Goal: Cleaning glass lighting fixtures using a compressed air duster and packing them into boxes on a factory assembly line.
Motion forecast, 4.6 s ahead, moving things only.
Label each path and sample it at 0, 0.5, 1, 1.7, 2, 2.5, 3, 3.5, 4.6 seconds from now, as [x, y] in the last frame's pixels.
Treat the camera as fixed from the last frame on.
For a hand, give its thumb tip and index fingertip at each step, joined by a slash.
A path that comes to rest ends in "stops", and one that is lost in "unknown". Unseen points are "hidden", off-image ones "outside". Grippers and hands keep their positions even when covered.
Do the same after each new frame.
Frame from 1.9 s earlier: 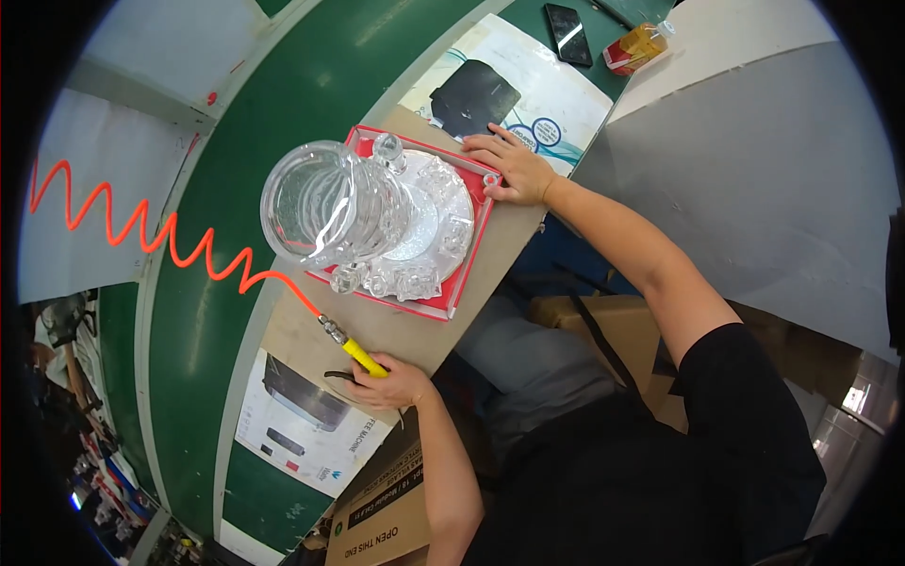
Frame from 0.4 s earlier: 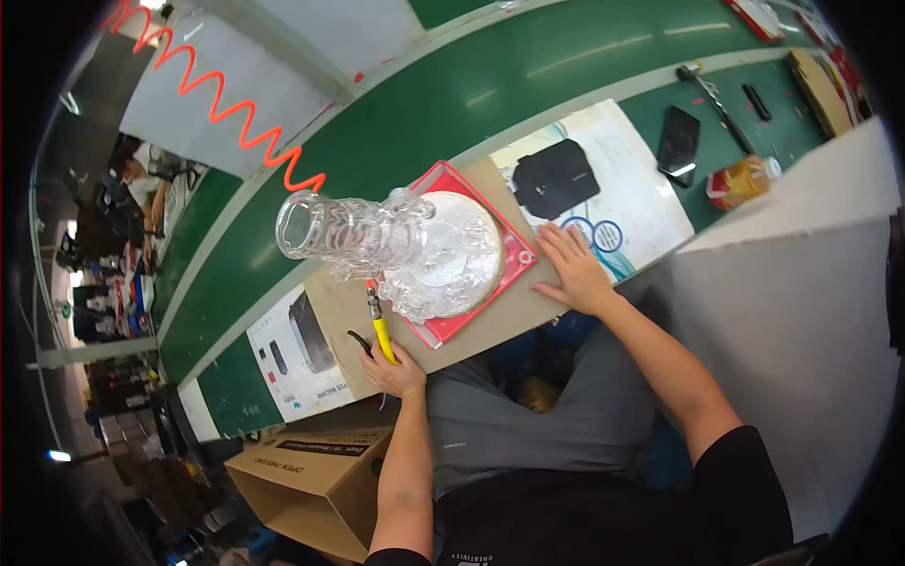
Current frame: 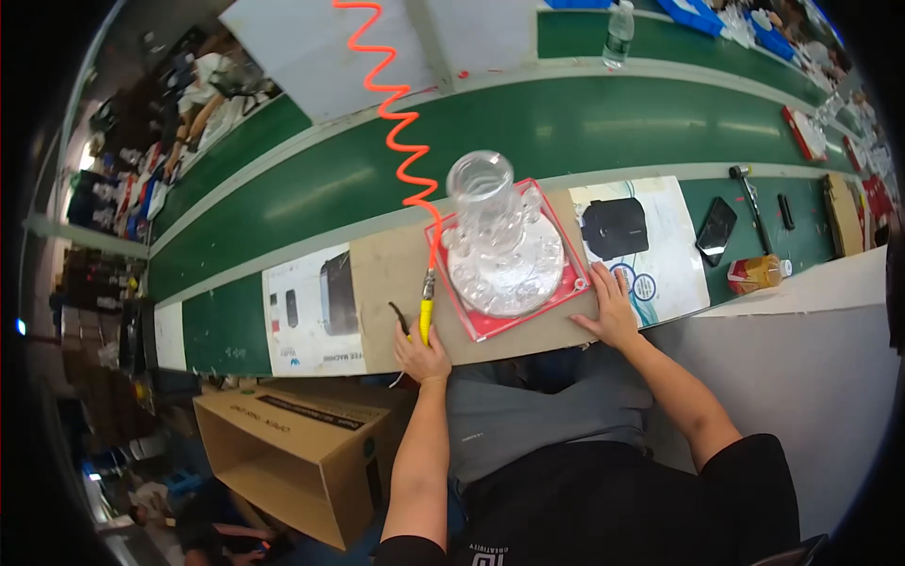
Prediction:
yellow air duster gun with coiled orange hose: [426, 320] [436, 299] [424, 280] [452, 268] [427, 248] [460, 218] [465, 217] [444, 256] [539, 297]
glass lighting fixture on red square base: [499, 248] [499, 248] [499, 248] [499, 248] [499, 248] [519, 264] [521, 274] [512, 231] [523, 285]
left hand: [431, 326]/[415, 317] [449, 310]/[433, 306] [441, 292]/[423, 290] [462, 288]/[450, 275] [449, 259]/[439, 257] [481, 246]/[465, 231] [478, 241]/[465, 227] [490, 272]/[468, 250] [535, 325]/[501, 283]
right hand: [575, 316]/[594, 268] [572, 337]/[581, 307] [576, 303]/[581, 296] [613, 271]/[612, 277] [545, 199]/[596, 114] [468, 197]/[498, 125] [475, 207]/[513, 111] [503, 293]/[531, 266] [494, 314]/[486, 239]

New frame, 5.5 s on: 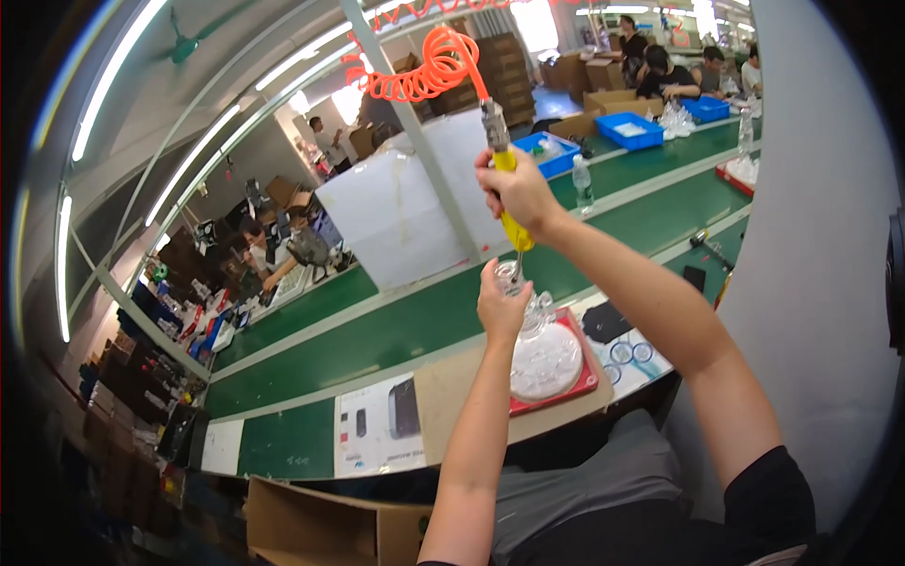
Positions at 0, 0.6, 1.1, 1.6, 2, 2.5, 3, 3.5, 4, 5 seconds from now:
yellow air duster gun with coiled orange hose: [509, 191] [551, 260] [547, 324] [549, 333] [571, 300] [563, 310] [570, 320] [601, 336] [581, 353] [559, 364]
left hand: [528, 282]/[495, 261] [525, 325]/[486, 296] [531, 380]/[495, 362] [544, 384]/[498, 360] [543, 385]/[494, 360] [543, 384]/[495, 360] [544, 383]/[496, 361] [536, 388]/[495, 364] [512, 405]/[492, 390] [511, 405]/[506, 393]
right hand: [479, 175]/[481, 167] [526, 242]/[529, 232] [525, 312]/[529, 310] [533, 318]/[535, 318] [556, 285]/[557, 287] [545, 295]/[547, 298] [550, 303]/[552, 307] [582, 321]/[583, 322] [561, 341]/[563, 338] [541, 350]/[541, 351]

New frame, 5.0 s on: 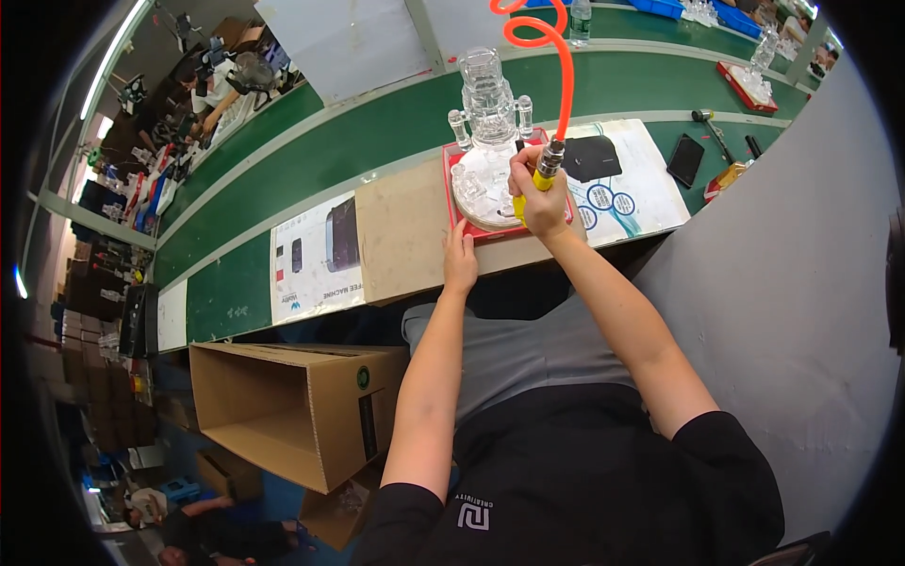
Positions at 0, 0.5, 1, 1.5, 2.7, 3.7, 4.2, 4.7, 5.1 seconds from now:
yellow air duster gun with coiled orange hose: [536, 188] [532, 206] [604, 175] [589, 123] [562, 91] [588, 145] [528, 248] [498, 289] [499, 290]
left hand: [468, 232]/[464, 217] [469, 235]/[472, 239] [473, 234]/[472, 239] [475, 235]/[473, 241] [474, 239]/[472, 243] [472, 233]/[466, 225] [494, 278]/[469, 247] [511, 317]/[500, 316] [513, 323]/[505, 318]
right hand: [516, 166]/[516, 167] [508, 190]/[513, 186] [587, 152]/[590, 152] [578, 101]/[579, 103] [553, 71]/[555, 73] [572, 124]/[572, 128] [503, 243]/[507, 237] [491, 299]/[497, 289] [492, 302]/[497, 294]

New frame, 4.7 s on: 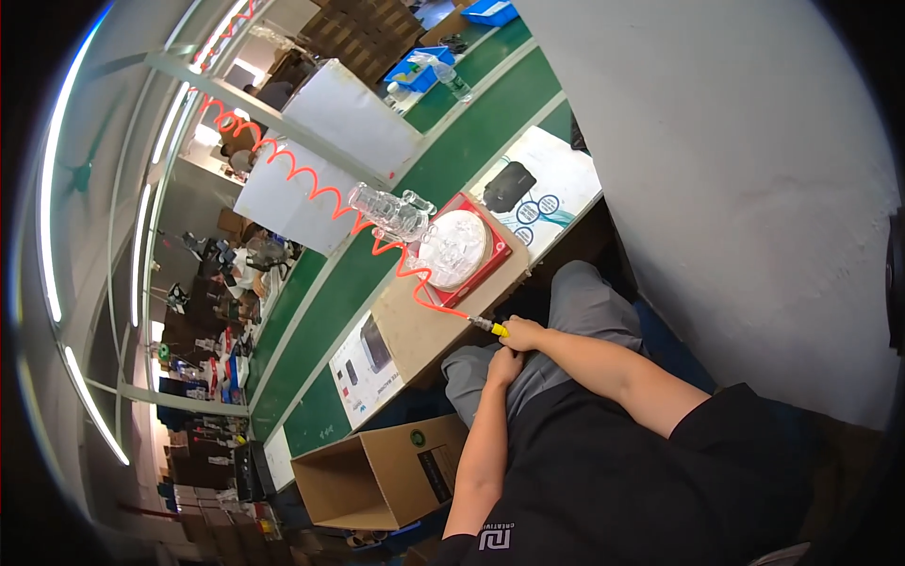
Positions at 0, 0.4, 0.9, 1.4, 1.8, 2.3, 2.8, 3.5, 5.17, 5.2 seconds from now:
yellow air duster gun with coiled orange hose: [502, 331] [503, 331] [503, 333] [497, 327] [500, 337] [494, 315] [563, 250] [445, 331] [390, 402] [391, 403]
glass lighting fixture on red square base: [431, 238] [431, 238] [431, 238] [431, 238] [431, 238] [431, 238] [427, 239] [268, 394] [307, 494] [309, 495]
left hand: [524, 347]/[519, 351] [527, 351]/[522, 351] [501, 349]/[502, 347] [463, 344]/[457, 334] [441, 321]/[427, 311] [456, 322]/[434, 307] [391, 189]/[361, 192] [175, 438]/[156, 436] [245, 524]/[242, 534] [247, 526]/[244, 537]
right hand: [498, 341]/[503, 331] [499, 343]/[505, 335] [495, 342]/[503, 334] [491, 336]/[495, 327] [496, 344]/[499, 337] [480, 320]/[478, 315] [544, 251]/[547, 246] [433, 348]/[432, 343] [382, 420]/[394, 413] [382, 420]/[393, 413]

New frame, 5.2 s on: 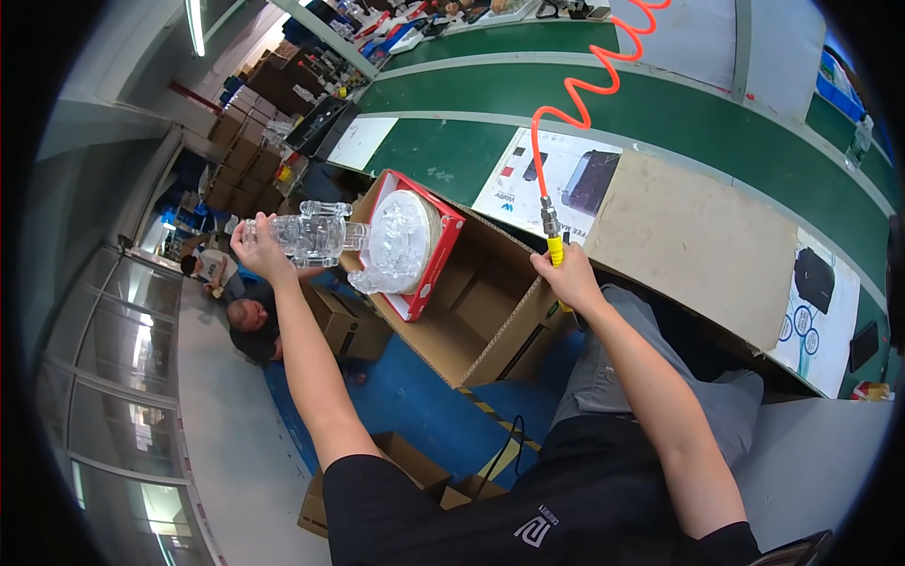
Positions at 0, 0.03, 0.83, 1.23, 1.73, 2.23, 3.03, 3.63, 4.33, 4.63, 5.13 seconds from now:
yellow air duster gun with coiled orange hose: [557, 255] [556, 257] [549, 250] [543, 263] [554, 268] [544, 279] [576, 255] [724, 329] [755, 417] [732, 413] [726, 396]
glass lighting fixture on red square base: [368, 241] [368, 243] [365, 240] [422, 273] [442, 267] [457, 266] hidden hidden [473, 239] stops
large open cardboard box: [474, 304] [474, 304] [474, 304] [474, 304] [474, 304] [474, 304] [538, 263] [566, 291] [564, 274] [562, 267] [558, 262]
left hand: [260, 211]/[246, 216] [259, 214]/[244, 220] [276, 193]/[257, 190] [365, 217]/[345, 214] [398, 225]/[381, 226] [422, 233]/[405, 231] [432, 240]/[440, 246] [494, 238]/[496, 231] [534, 249]/[521, 229] stops
right hand: [532, 261]/[544, 263] [531, 261]/[543, 263] [529, 250]/[546, 252] [524, 266]/[542, 266] [529, 271]/[547, 278] [519, 280]/[543, 284] [561, 251]/[571, 254] [715, 318]/[721, 313] [736, 406]/[745, 374] [712, 400]/[723, 370] [706, 379]/[715, 355]

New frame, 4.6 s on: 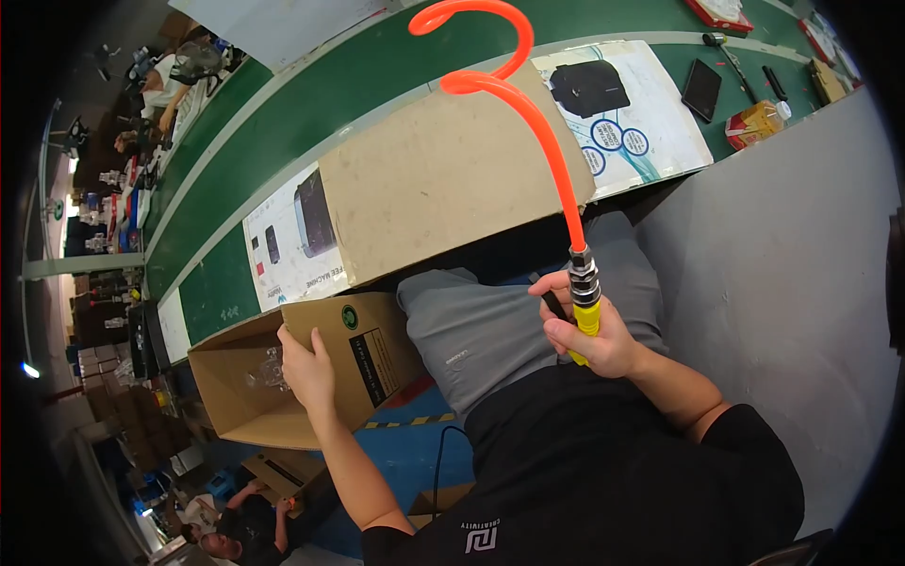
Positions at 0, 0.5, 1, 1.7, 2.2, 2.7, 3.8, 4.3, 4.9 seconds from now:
yellow air duster gun with coiled orange hose: [585, 320] [565, 308] [550, 303] [489, 293] [606, 254] [644, 264] [540, 264] [552, 257] [531, 250]
right hand: [549, 329]/[536, 292] [526, 313]/[516, 284] [517, 301]/[514, 281] [457, 299]/[458, 287] [577, 251]/[577, 231] [615, 263]/[610, 234] [518, 260]/[518, 242] [524, 261]/[522, 244] [510, 253]/[509, 247]

